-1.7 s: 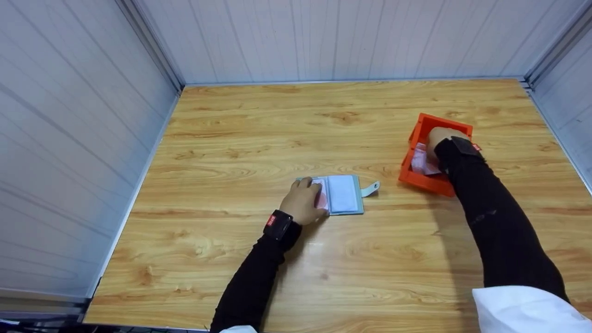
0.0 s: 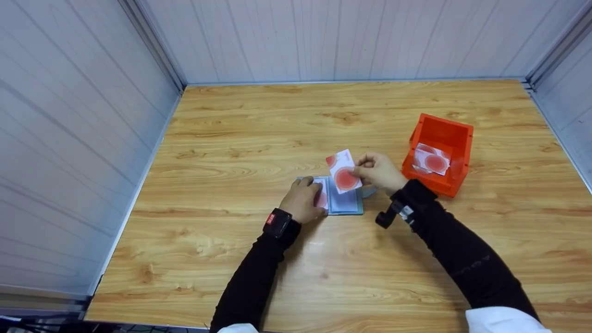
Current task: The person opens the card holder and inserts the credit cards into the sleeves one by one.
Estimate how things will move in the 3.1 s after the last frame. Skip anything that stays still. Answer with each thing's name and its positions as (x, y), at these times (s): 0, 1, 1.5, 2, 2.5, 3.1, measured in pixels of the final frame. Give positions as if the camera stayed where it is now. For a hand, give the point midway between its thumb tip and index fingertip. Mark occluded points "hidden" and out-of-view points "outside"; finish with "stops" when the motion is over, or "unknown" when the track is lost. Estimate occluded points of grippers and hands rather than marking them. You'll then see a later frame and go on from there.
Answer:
white card with red circles: (343, 171) (338, 185) (339, 183) (337, 182) (318, 179) (319, 186)
left hand: (321, 198) (322, 184) (331, 170) (325, 170) (307, 168) (309, 176)
right hand: (350, 169) (346, 183) (346, 182) (343, 181) (347, 180) (347, 193)

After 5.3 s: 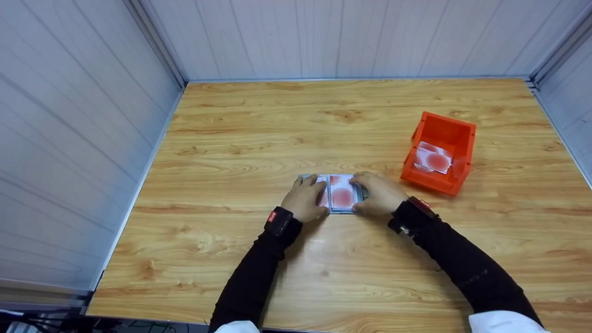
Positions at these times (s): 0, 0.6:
right hand: (348, 194) (363, 156)

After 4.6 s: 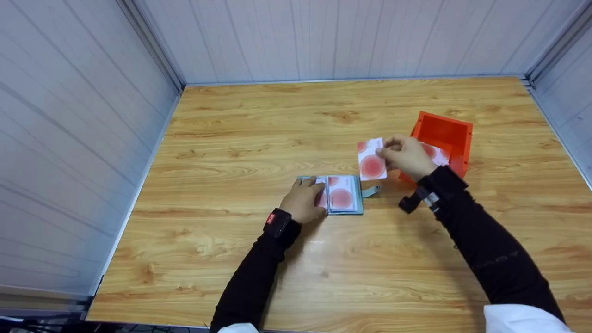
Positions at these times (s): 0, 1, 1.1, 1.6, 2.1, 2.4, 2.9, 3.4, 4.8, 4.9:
white card with red circles: (340, 193) (340, 193) (340, 193) (344, 191) (346, 191) (346, 191) (337, 186) (318, 191) stops
white card with red circles: (372, 159) (363, 185) (363, 184) (365, 185) (366, 184) (367, 184) (367, 184) (361, 184) (335, 192) (337, 193)
left hand: (322, 196) (325, 194) (330, 193) (343, 191) (346, 192) (347, 194) (336, 182) (306, 175) (301, 180) (300, 181)
right hand: (377, 150) (366, 176) (366, 176) (367, 175) (368, 175) (369, 175) (369, 175) (364, 175) (341, 186) (341, 187)

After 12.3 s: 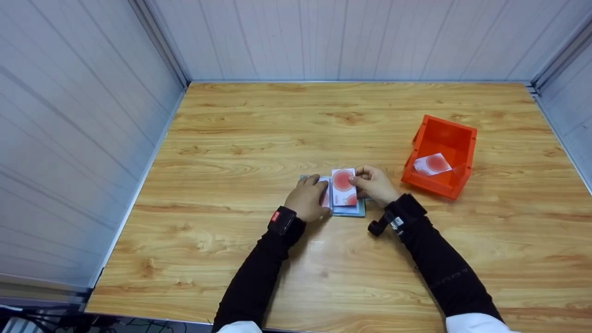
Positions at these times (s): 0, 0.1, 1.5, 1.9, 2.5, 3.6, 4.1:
white card with red circles: hidden (344, 187) (333, 181) (324, 183) (321, 188) (331, 193) (341, 193)

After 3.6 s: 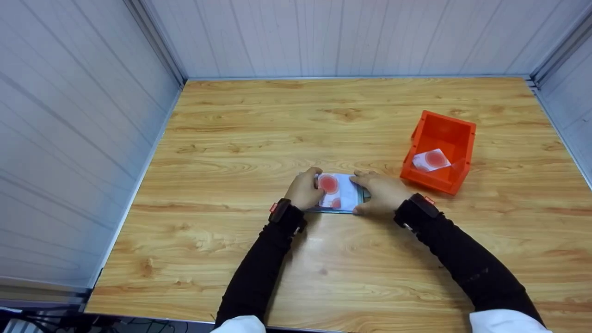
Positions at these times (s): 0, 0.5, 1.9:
white card with red circles: (329, 191) (340, 190) (343, 192)
left hand: (318, 178) (323, 188) (321, 193)

